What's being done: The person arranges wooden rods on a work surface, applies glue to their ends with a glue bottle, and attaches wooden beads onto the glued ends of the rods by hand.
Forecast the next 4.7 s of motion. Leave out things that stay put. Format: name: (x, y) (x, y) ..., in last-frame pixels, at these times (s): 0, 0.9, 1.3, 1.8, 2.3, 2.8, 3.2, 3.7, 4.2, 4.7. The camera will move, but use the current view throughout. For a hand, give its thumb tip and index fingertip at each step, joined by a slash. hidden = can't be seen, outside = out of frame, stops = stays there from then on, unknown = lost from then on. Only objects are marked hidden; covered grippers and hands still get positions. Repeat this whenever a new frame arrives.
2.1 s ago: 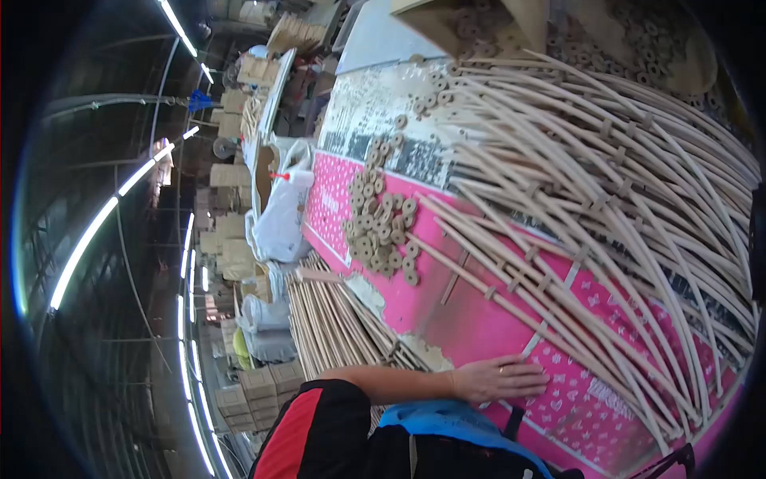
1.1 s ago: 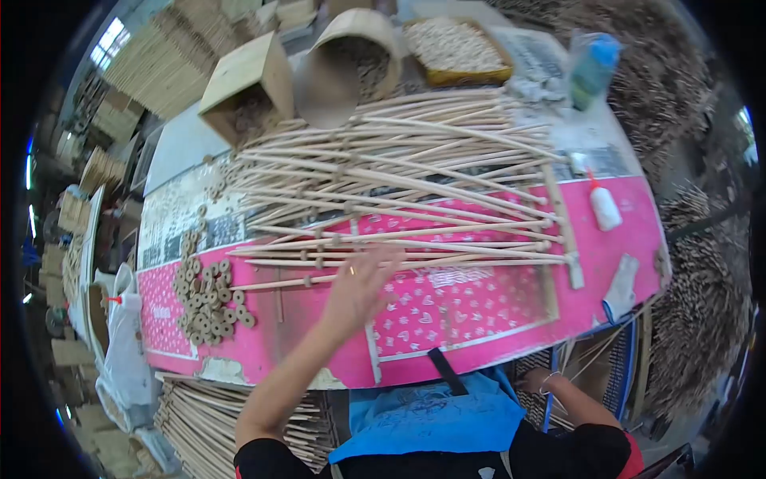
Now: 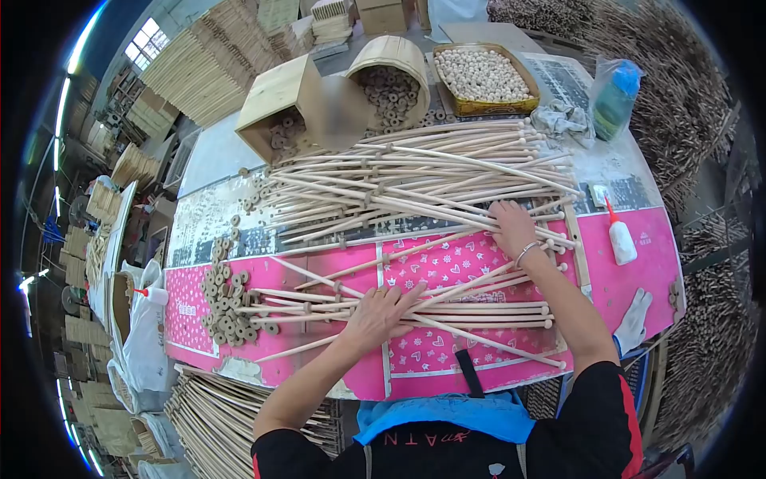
bunch of bead-tipped wooden rods: (407, 305) (402, 281) (407, 292) (421, 274) (421, 284) (415, 279) (412, 283) (420, 287) (411, 279) (409, 283)
left hand: (408, 329)/(421, 282) (420, 322)/(428, 278) (378, 345)/(383, 298) (376, 304)/(394, 234) (368, 275)/(379, 254) (375, 272)/(385, 249) (374, 257)/(385, 229) (390, 261)/(400, 233) (385, 246)/(402, 230) (391, 242)/(415, 231)
right hand: (497, 233)/(492, 214) (459, 246)/(455, 242) (430, 183)/(425, 178) (446, 341)/(439, 284) (464, 327)/(458, 308) (458, 308)/(461, 282) (459, 304)/(464, 294) (475, 290)/(470, 279) (456, 276)/(451, 271) (454, 269)/(455, 270)

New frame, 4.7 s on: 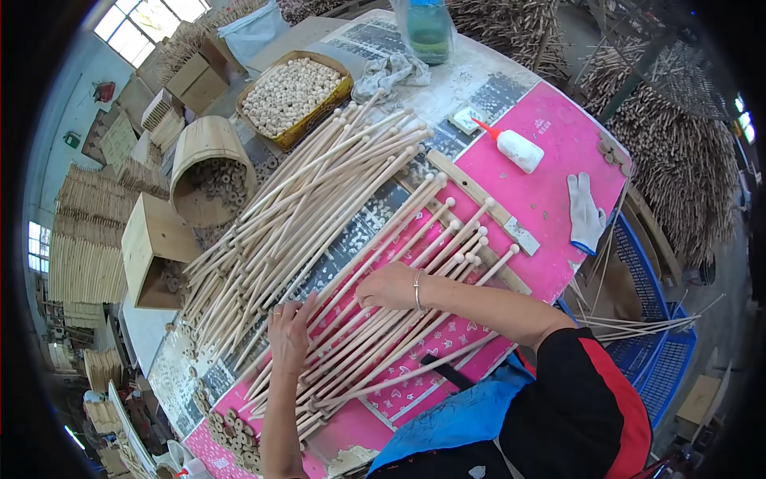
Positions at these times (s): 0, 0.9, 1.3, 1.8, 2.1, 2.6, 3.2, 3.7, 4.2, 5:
bunch of bead-tipped wooden rods: (359, 317) (363, 307) (366, 306) (398, 287) (392, 288) (371, 309) (374, 308) (382, 299) (384, 300) (358, 310)
left hand: (299, 319)/(310, 295) (307, 310)/(315, 290) (317, 303)/(324, 279) (359, 338)/(357, 312) (351, 327)/(355, 309) (354, 318)/(365, 297) (378, 341)/(389, 316) (410, 325)/(419, 297) (435, 322)/(447, 291) (442, 330)/(453, 296)
right hand: (367, 302)/(371, 300) (392, 265)/(385, 258) (402, 258)/(393, 249) (439, 265)/(435, 260) (425, 264)/(426, 263) (423, 260)/(421, 256) (487, 262)/(476, 252) (502, 246)/(495, 234) (504, 257)/(504, 249) (479, 366)/(472, 361)

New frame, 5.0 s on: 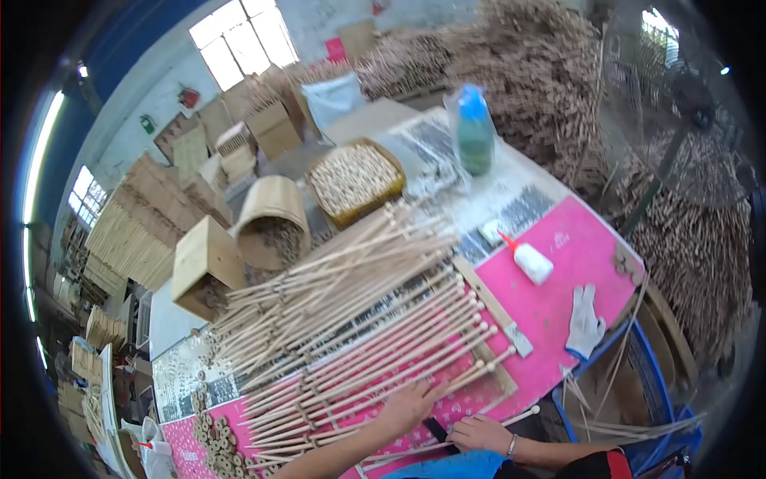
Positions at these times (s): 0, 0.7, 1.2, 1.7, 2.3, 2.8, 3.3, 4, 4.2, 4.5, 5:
bunch of bead-tipped wooden rods: (365, 371) (383, 366) (381, 368) (360, 376) (358, 374) (366, 370) (380, 372) (385, 369) (386, 366) (390, 365) (393, 364)
left hand: (430, 404)/(445, 378) (425, 394)/(431, 381) (422, 392)/(419, 388) (449, 389)/(444, 376) (439, 379)/(435, 374) (437, 381)/(444, 356) (443, 373)/(456, 351) (449, 375)/(461, 353) (452, 370)/(465, 350) (428, 354)/(442, 332) (427, 356)/(441, 337)
right hand: (456, 443)/(450, 437) (467, 405)/(459, 395) (462, 395)/(457, 387) (454, 416)/(444, 409) (460, 400)/(455, 391) (467, 391)/(458, 376) (472, 385)/(463, 375) (488, 363)/(487, 359) (499, 343)/(497, 336) (487, 324)/(482, 315) (487, 324)/(483, 318)

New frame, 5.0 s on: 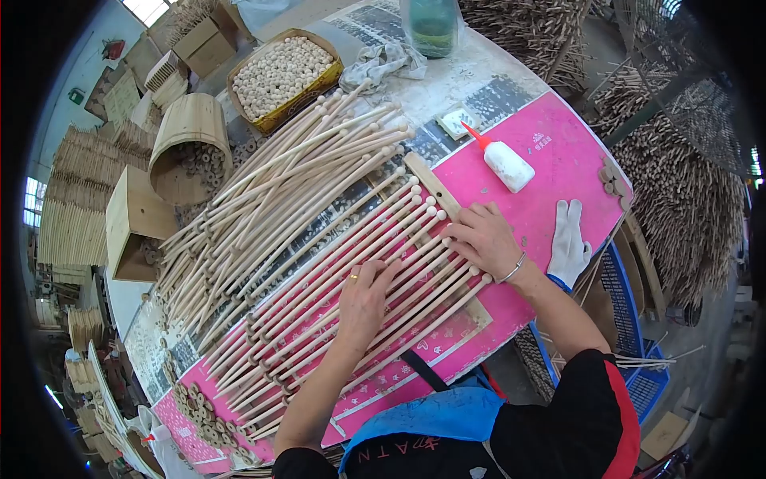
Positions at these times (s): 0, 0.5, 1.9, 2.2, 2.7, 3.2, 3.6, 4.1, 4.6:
white glue bottle with red nozzle: (507, 165) (507, 165) (507, 165) (507, 165) (507, 165) (507, 165) (505, 160) (465, 189) (434, 185)
left hand: (380, 287)/(396, 262) (350, 260)/(358, 240) (345, 246)/(344, 221) (353, 255)/(346, 225) (354, 259)/(344, 228) (357, 259)/(343, 228) (370, 254)/(344, 226) stops
right hand: (453, 244)/(448, 236) (447, 219)/(444, 214) (433, 220)/(430, 212) (435, 221)/(434, 218) (445, 221)/(444, 217) (477, 277)/(475, 270) (501, 179)/(521, 152) (476, 207)/(479, 170) (445, 198)/(446, 165)

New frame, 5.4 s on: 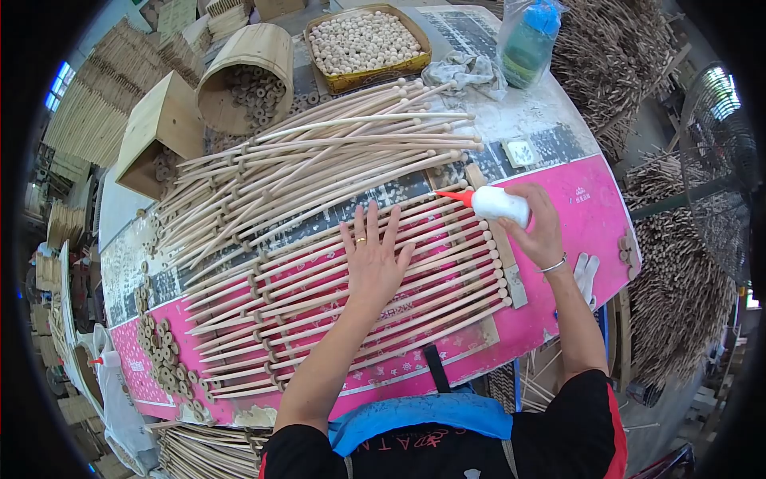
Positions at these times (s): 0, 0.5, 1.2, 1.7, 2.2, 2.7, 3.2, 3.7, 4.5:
white glue bottle with red nozzle: (497, 205) (496, 216) (497, 229) (497, 241) (499, 254) (504, 266) (510, 277) (515, 283) (518, 299)
right hand: (503, 220)/(512, 193) (502, 232)/(511, 204) (504, 245)/(512, 220) (503, 260)/(510, 234) (505, 271)/(511, 245) (510, 283)/(517, 259) (517, 294)/(524, 271) (519, 300)/(528, 278) (523, 314)/(530, 297)

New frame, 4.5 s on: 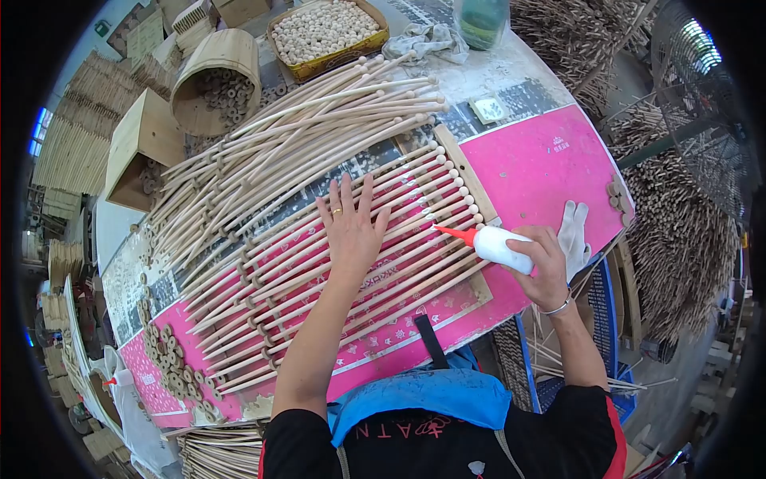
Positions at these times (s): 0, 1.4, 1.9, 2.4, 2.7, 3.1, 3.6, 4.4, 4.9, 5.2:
white glue bottle with red nozzle: (502, 248) (514, 282) (519, 292) (523, 298) (519, 307) (558, 209) (530, 151) (534, 163) stops
single bead-tipped wooden rod: (366, 332) (366, 332) (366, 332) (366, 332) (366, 332) (366, 332) (366, 332) (340, 345) (370, 304) (370, 316)
right hand: (509, 264)/(512, 243) (523, 299)/(526, 278) (527, 308)/(531, 289) (524, 317)/(535, 298) (523, 323)/(529, 308) (554, 229)/(573, 212) (532, 165)/(552, 150) (331, 421)/(316, 404) (344, 366)/(334, 353) (425, 310)/(413, 293)

